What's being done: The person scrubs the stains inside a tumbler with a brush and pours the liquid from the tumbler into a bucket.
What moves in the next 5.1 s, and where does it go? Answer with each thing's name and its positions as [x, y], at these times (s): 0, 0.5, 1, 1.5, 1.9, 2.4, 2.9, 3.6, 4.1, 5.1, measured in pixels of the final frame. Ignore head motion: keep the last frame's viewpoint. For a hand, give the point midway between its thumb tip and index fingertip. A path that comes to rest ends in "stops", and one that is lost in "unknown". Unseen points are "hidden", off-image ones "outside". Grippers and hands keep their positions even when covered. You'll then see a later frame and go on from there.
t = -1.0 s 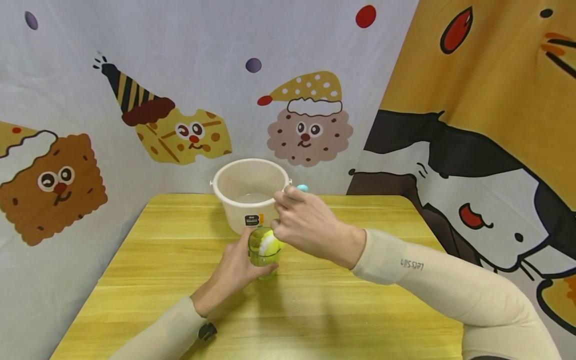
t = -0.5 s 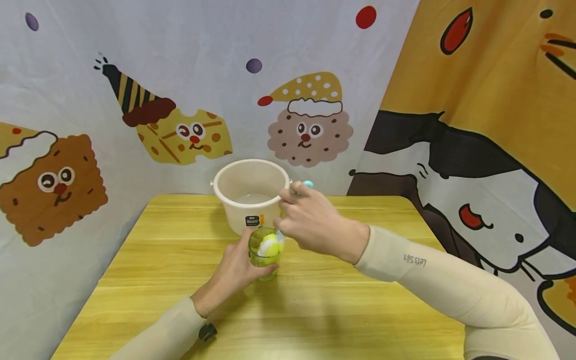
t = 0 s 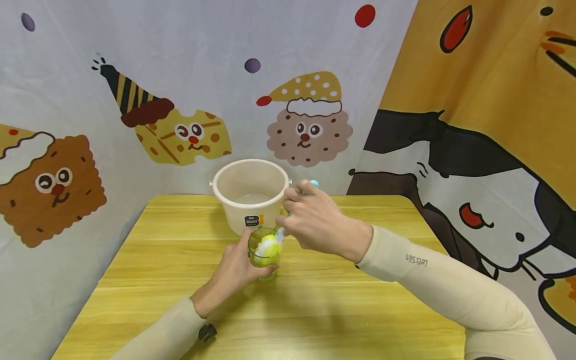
right hand: [286, 228] [285, 230] [287, 226] [290, 218] [289, 217] [286, 215] [282, 215] [285, 216] [288, 217] [283, 224]

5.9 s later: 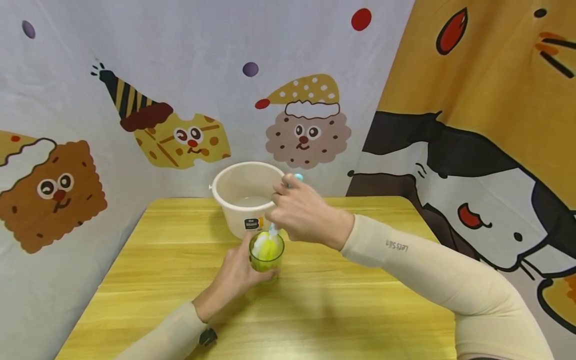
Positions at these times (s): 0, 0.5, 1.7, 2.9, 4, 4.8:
sponge cup brush with light blue handle: [279, 216] [280, 219] [273, 230] [276, 232] [277, 230] [278, 226]
right hand: [277, 223] [285, 221] [273, 236] [274, 239] [275, 233] [275, 226]

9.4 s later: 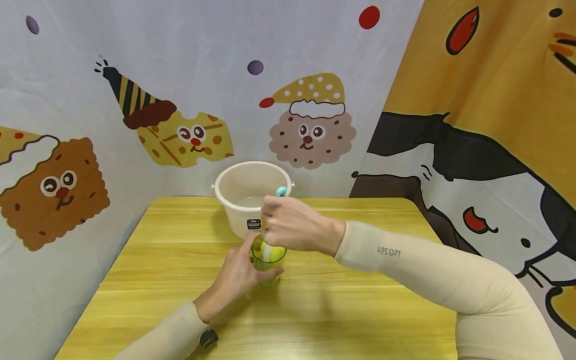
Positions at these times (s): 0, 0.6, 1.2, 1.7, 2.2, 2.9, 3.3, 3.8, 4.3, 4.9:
sponge cup brush with light blue handle: [275, 224] [278, 221] [281, 222] [286, 222] [290, 224] [289, 223] [288, 221] [285, 222] stops
right hand: [275, 226] [282, 226] [283, 234] [284, 235] [286, 236] [285, 231] [289, 224] [285, 225] stops

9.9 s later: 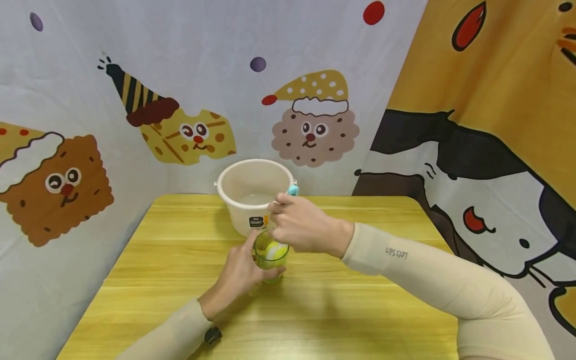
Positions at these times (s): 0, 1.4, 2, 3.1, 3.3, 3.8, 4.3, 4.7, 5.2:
sponge cup brush with light blue handle: [284, 224] [290, 224] [295, 224] [301, 220] [296, 221] [290, 222] [287, 225] [286, 226] [289, 220]

